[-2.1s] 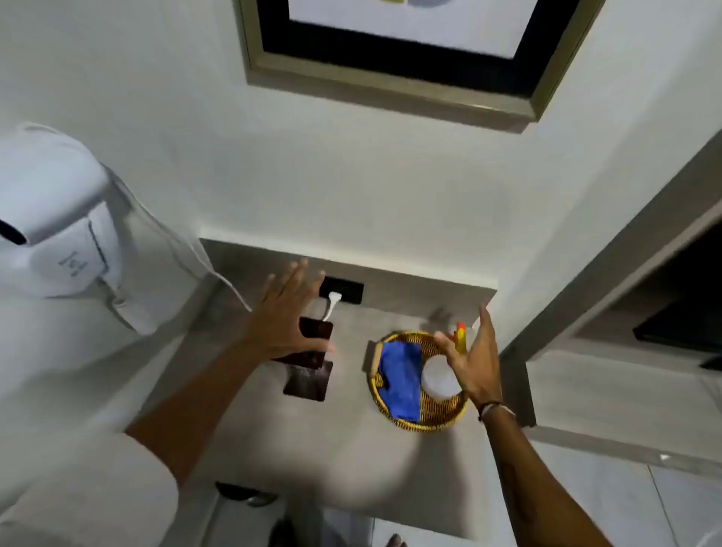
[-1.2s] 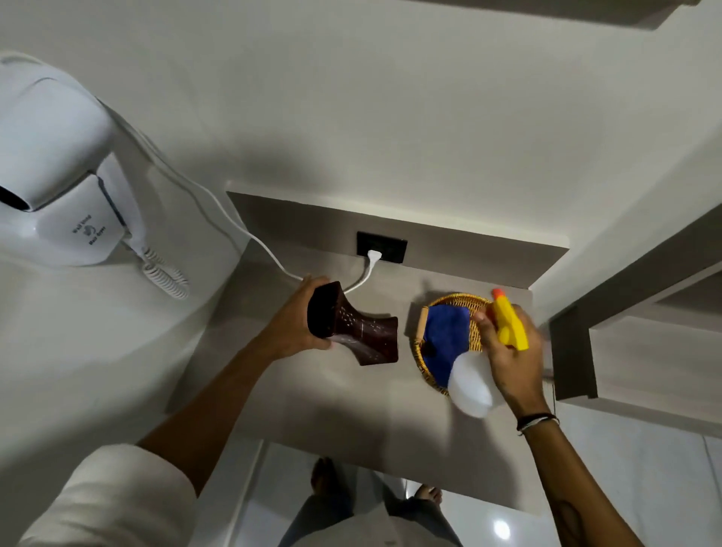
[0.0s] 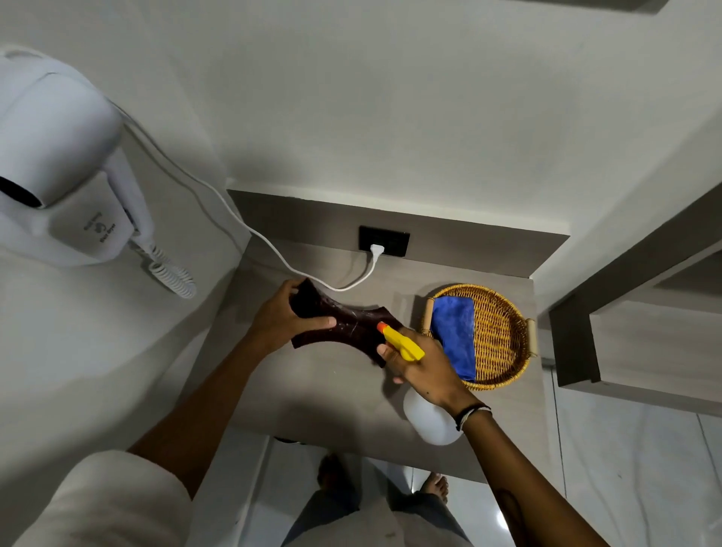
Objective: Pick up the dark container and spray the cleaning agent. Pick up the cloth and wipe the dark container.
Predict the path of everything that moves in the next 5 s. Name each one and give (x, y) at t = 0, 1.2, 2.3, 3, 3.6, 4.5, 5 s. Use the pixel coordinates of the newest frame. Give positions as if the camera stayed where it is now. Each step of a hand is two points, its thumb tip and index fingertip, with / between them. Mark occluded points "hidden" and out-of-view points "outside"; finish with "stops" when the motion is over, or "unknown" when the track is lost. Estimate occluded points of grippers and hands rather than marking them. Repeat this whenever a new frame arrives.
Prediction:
dark red hourglass-shaped container: (344, 324) (335, 331) (344, 333) (333, 333) (334, 334) (362, 320) (370, 322)
white spray bottle with yellow trigger: (423, 395) (419, 388) (424, 397) (418, 399) (488, 345) (509, 333) (509, 333)
blue cloth: (455, 333) (455, 333) (455, 333) (455, 333) (455, 333) (458, 314) (456, 315)
left hand: (333, 324)/(311, 285) (325, 313)/(305, 311) (325, 346)/(313, 305) (328, 312)/(302, 316) (330, 312)/(304, 307) (360, 340)/(351, 281) (367, 349)/(365, 289)
right hand: (380, 345)/(382, 335) (370, 342)/(379, 345) (371, 354)/(388, 366) (366, 357)/(371, 353) (487, 304)/(498, 294) (443, 332)/(451, 310) (435, 328)/(448, 297)

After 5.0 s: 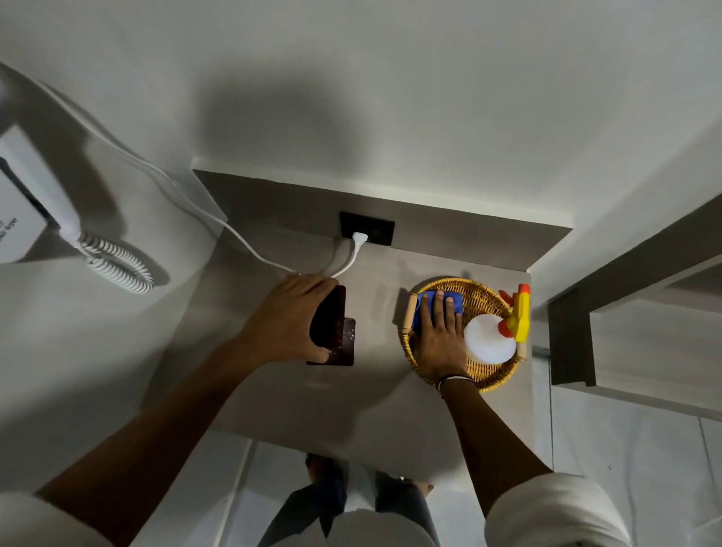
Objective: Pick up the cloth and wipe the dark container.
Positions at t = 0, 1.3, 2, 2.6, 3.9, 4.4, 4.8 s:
dark red hourglass-shaped container: (335, 327) (287, 332) (313, 340) (299, 342) (285, 356) (283, 352) (291, 349)
blue cloth: (435, 316) (324, 342) (273, 357) (280, 351) (290, 355) (299, 354) (269, 350)
left hand: (330, 356)/(334, 288) (270, 371)/(270, 305) (275, 371)/(274, 308) (265, 382)/(261, 316) (253, 393)/(256, 329) (248, 390)/(253, 323) (252, 386)/(254, 320)
right hand: (414, 329)/(430, 295) (344, 365)/(337, 317) (294, 376)/(282, 319) (307, 382)/(296, 325) (314, 393)/(298, 342) (316, 392)/(319, 338) (290, 388)/(289, 335)

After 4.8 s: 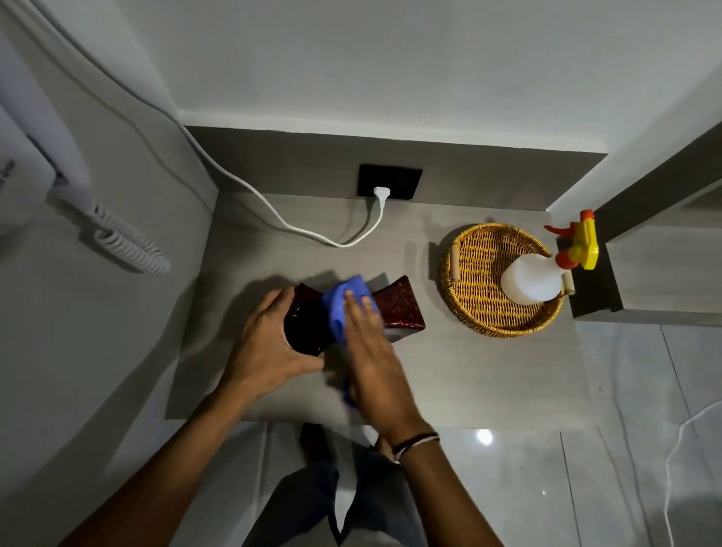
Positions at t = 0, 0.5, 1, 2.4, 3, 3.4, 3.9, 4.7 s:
dark red hourglass-shaped container: (353, 315) (350, 302) (344, 308) (342, 313) (348, 301) (353, 305) stops
blue cloth: (345, 315) (415, 354) (416, 363) (383, 309) (426, 345) (415, 356) (345, 314) (403, 319)
left hand: (321, 361)/(299, 290) (329, 301)/(310, 289) (328, 322)/(309, 266) (326, 352)/(316, 279) (325, 335)/(320, 275) (332, 301)/(306, 244) (319, 338)/(322, 267) (332, 336)/(326, 268)
right hand: (356, 358)/(354, 298) (426, 345)/(418, 313) (422, 347)/(406, 325) (384, 353)/(391, 294) (444, 342)/(443, 298) (425, 340)/(414, 306) (361, 343)/(366, 287) (406, 361)/(408, 306)

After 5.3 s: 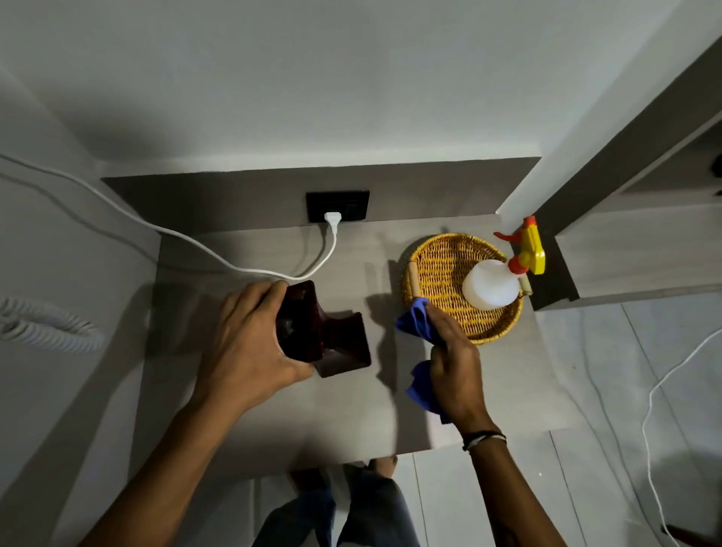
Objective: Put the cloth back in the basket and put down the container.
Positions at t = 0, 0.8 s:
dark red hourglass-shaped container: (322, 332) (340, 296)
blue cloth: (423, 353) (445, 262)
left hand: (313, 371)/(286, 287) (384, 331)/(320, 250)
right hand: (445, 356)/(432, 308) (430, 292)/(441, 255)

